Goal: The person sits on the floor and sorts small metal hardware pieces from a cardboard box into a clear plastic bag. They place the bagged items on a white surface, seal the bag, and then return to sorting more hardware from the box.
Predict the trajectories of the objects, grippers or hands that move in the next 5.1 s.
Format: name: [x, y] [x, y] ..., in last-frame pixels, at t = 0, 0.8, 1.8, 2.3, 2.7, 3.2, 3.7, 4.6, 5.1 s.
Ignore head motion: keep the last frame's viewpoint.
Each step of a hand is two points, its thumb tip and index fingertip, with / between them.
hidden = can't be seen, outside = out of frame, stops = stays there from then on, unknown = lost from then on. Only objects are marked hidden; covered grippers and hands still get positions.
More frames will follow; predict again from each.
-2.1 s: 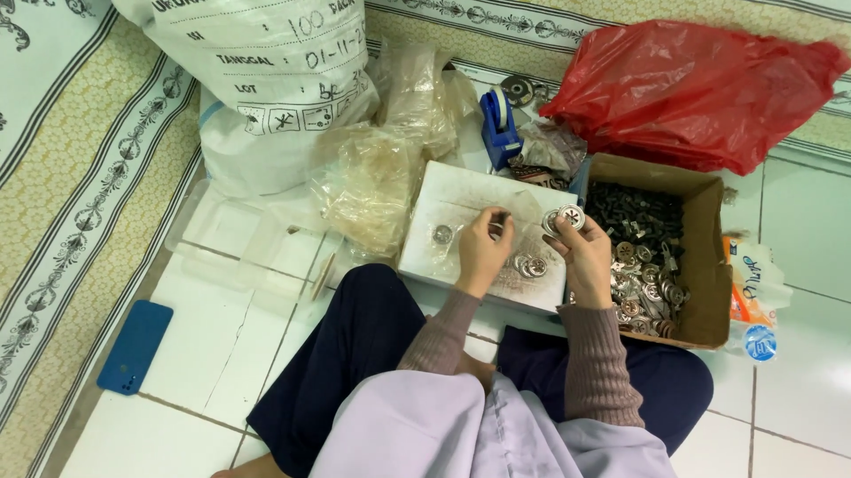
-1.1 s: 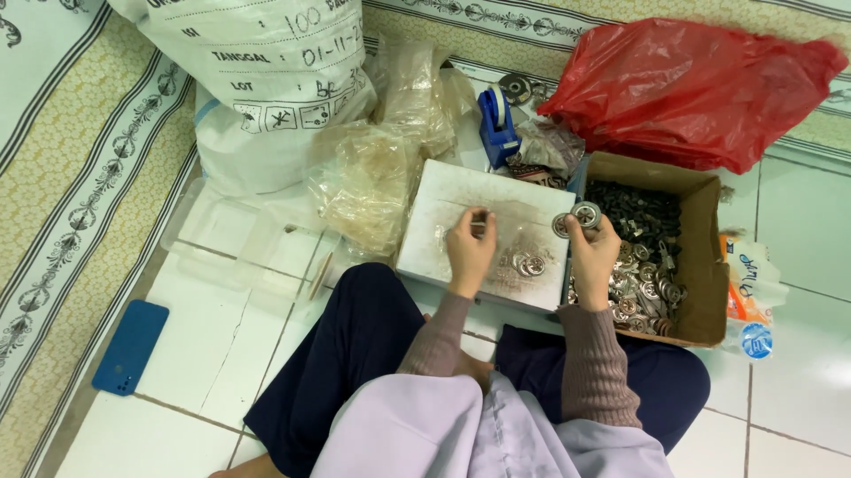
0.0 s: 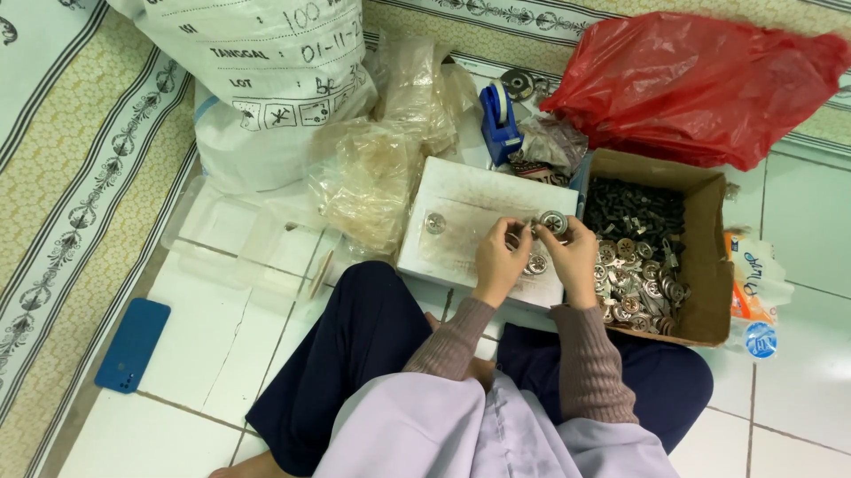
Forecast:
clear plastic bag: [472, 228] [438, 191] [484, 233] [456, 199] [485, 221] [480, 225] [483, 226] [493, 229] [481, 230]
handful of round metal discs: [552, 223] [562, 219] [442, 237] [440, 227] [438, 220] [440, 221] [441, 222] [439, 239] [442, 239]
round metal disc: [537, 264] [537, 264] [537, 264] [526, 261] [543, 249] [564, 213] hidden hidden hidden
left hand: [530, 230]/[523, 228] [420, 173]/[421, 169] [503, 214]/[500, 211] [452, 167]/[450, 166] [500, 198]/[497, 196] [520, 213]/[516, 211] [505, 205]/[504, 203] [505, 204]/[503, 202] [517, 212]/[516, 209]
right hand: [535, 230]/[545, 225] [562, 224]/[578, 205] [569, 217]/[567, 207] [523, 270]/[515, 252] [541, 255]/[541, 242] [569, 224]/[576, 195] [541, 218]/[537, 206] [529, 248]/[526, 243] [532, 222]/[524, 211]

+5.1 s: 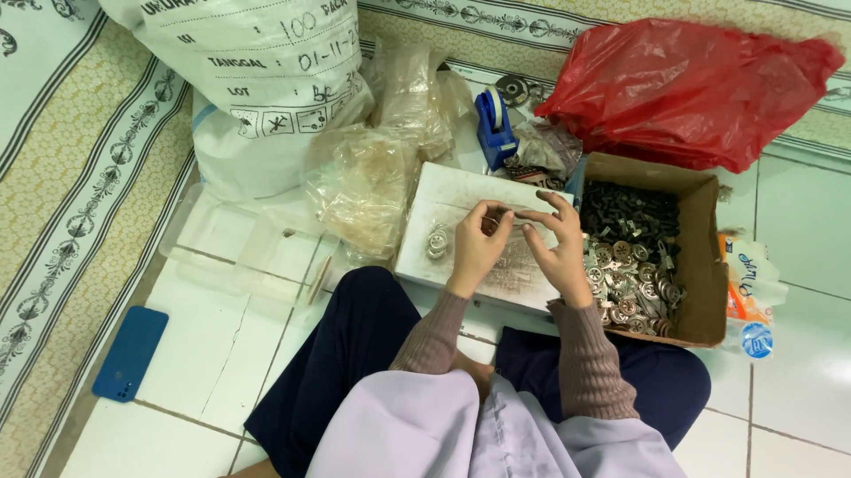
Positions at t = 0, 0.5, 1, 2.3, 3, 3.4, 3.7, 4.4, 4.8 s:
clear plastic bag: [476, 232] [511, 224] [542, 177] [523, 195] [539, 182] [532, 215] [513, 223] [521, 244] [518, 246]
left hand: [512, 214]/[511, 212] [504, 187]/[508, 184] [492, 218]/[501, 199] [523, 232]/[518, 212] [518, 223]/[521, 216] [509, 215]/[520, 213] [540, 249]/[523, 209] [546, 234]/[540, 227] [497, 226]/[499, 224]
right hand: [526, 224]/[518, 213] [483, 235]/[499, 177] [554, 205]/[529, 217] [548, 229]/[552, 198] [543, 231]/[536, 220] [556, 224]/[540, 220] [545, 228]/[535, 222] [533, 238]/[522, 236] [544, 236]/[537, 236]

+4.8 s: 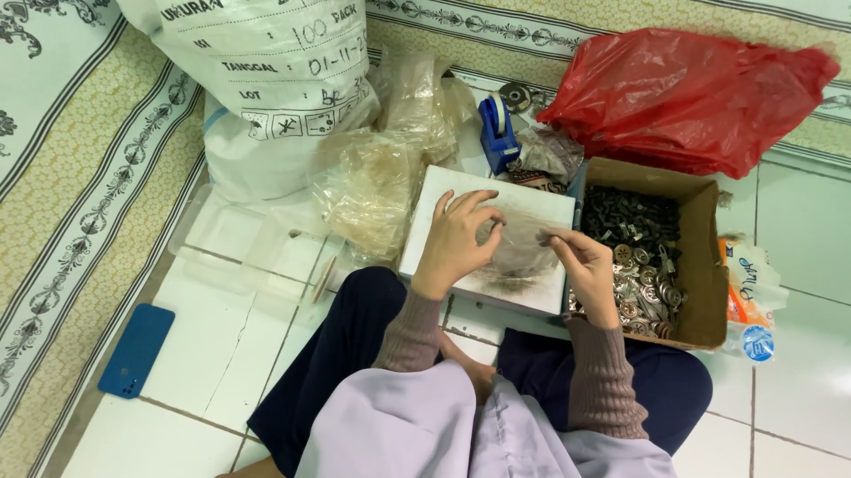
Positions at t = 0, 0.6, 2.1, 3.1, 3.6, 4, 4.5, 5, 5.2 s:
clear plastic bag: [521, 247] [518, 244] [511, 241] [510, 252] [498, 234] [501, 231] [505, 232] [495, 237] [496, 237]
left hand: [501, 227]/[503, 225] [496, 231]/[494, 198] [492, 214]/[502, 202] [481, 253]/[475, 244] [465, 248]/[453, 225] [483, 263]/[474, 235] stops
right hand: [547, 237]/[540, 237] [559, 236]/[549, 231] [531, 234]/[538, 207] [516, 266]/[529, 260] [498, 252]/[501, 250] [474, 246]/[472, 231] [474, 244]/[472, 223] [503, 225]/[508, 200] [514, 215]/[523, 194]

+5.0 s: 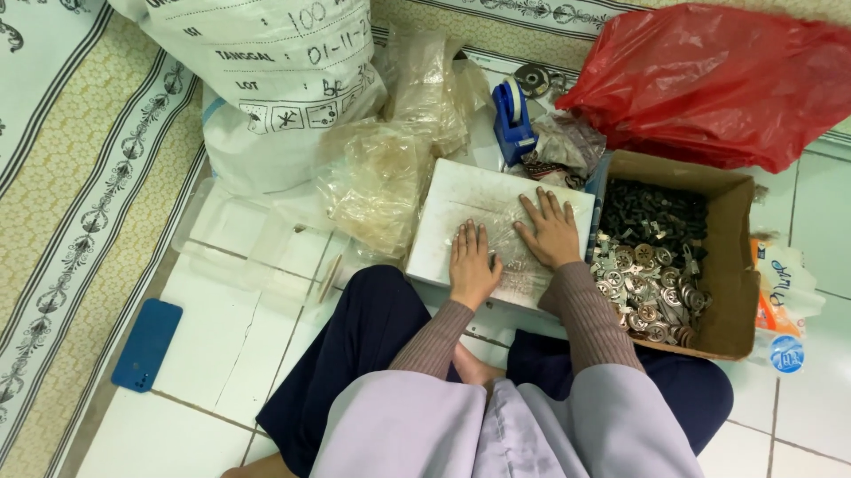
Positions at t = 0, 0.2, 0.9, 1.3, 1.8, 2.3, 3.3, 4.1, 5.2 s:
clear plastic bag: [505, 236] [506, 236] [512, 231] [513, 233] [505, 235] [515, 231] [527, 247] [533, 248] [535, 254]
left hand: [497, 258]/[482, 226] [496, 261]/[480, 228] [519, 239]/[501, 211] [512, 245]/[488, 217] [493, 249]/[466, 219] [495, 263]/[476, 248] [519, 202]/[525, 193] [536, 210]/[532, 204] [511, 218]/[527, 218]
right hand: [514, 223]/[519, 196] [526, 213]/[536, 190] [517, 227]/[513, 201] [540, 213]/[545, 192] [541, 221]/[553, 214] [560, 202]/[562, 197] [558, 223]/[563, 215] [584, 227]/[573, 214] [583, 231]/[574, 226]

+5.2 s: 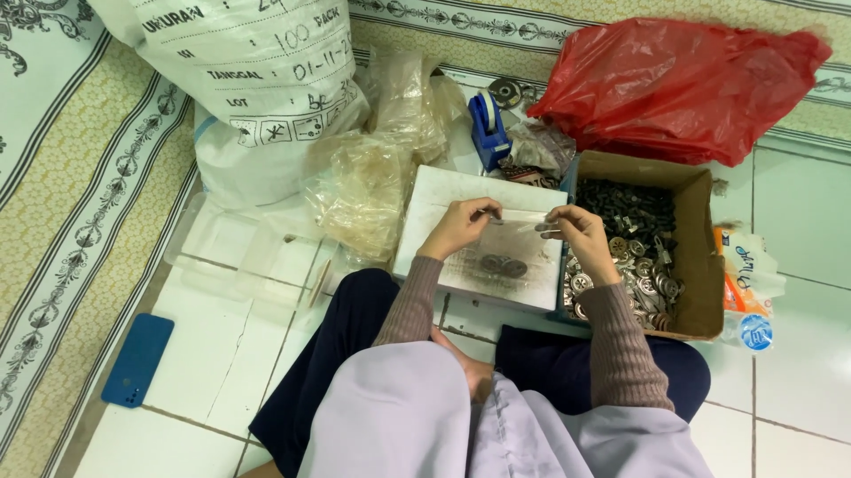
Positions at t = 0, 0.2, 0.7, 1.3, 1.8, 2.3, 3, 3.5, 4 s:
left hand: [489, 213]/[503, 212] [494, 222]/[500, 219] [495, 221]/[499, 213] [502, 226]/[500, 218] [503, 221]/[506, 211] [526, 218]/[526, 208] [517, 216]/[526, 220] [529, 214]/[528, 224] [528, 222]/[529, 184]
right hand: [556, 222]/[547, 218] [555, 225]/[543, 220] [545, 223]/[546, 216] [553, 231]/[541, 224] [544, 224]/[545, 219] [558, 215]/[557, 207] [548, 217]/[542, 216] [555, 211]/[535, 212] [535, 225]/[539, 214]

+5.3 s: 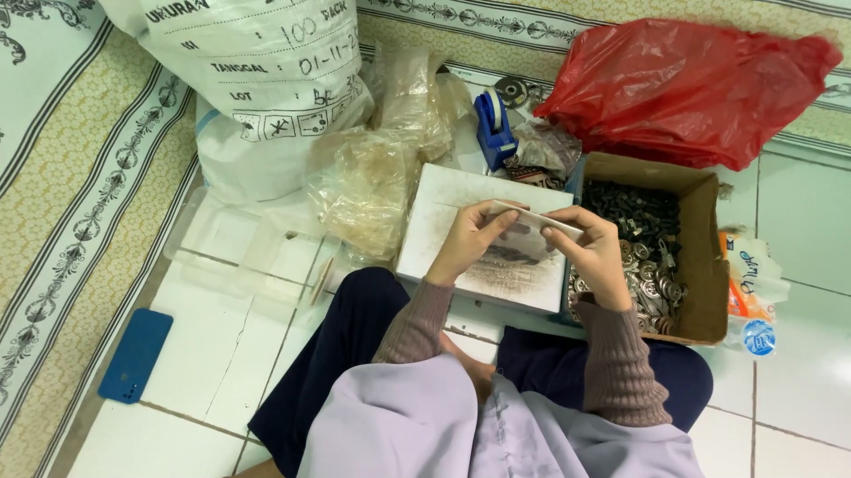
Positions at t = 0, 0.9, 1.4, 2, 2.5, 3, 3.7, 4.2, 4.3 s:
clear plastic bag: [527, 235] [515, 239] [524, 235] [517, 249] [513, 246] [515, 239] [516, 243] [507, 245] [507, 245]
left hand: [519, 217]/[529, 211] [491, 206]/[491, 228] [524, 225]/[537, 221] [510, 217]/[529, 226] [477, 207]/[500, 225] [510, 219]/[526, 216] [508, 214]/[516, 216] [495, 215]/[505, 221] [499, 214]/[503, 223]
right hand: [541, 231]/[541, 217] [550, 225]/[538, 229] [541, 233]/[543, 217] [540, 240]/[534, 228] [555, 228]/[538, 224] [534, 240]/[534, 216] [544, 233]/[535, 215] [540, 235]/[525, 226] [542, 234]/[526, 225]

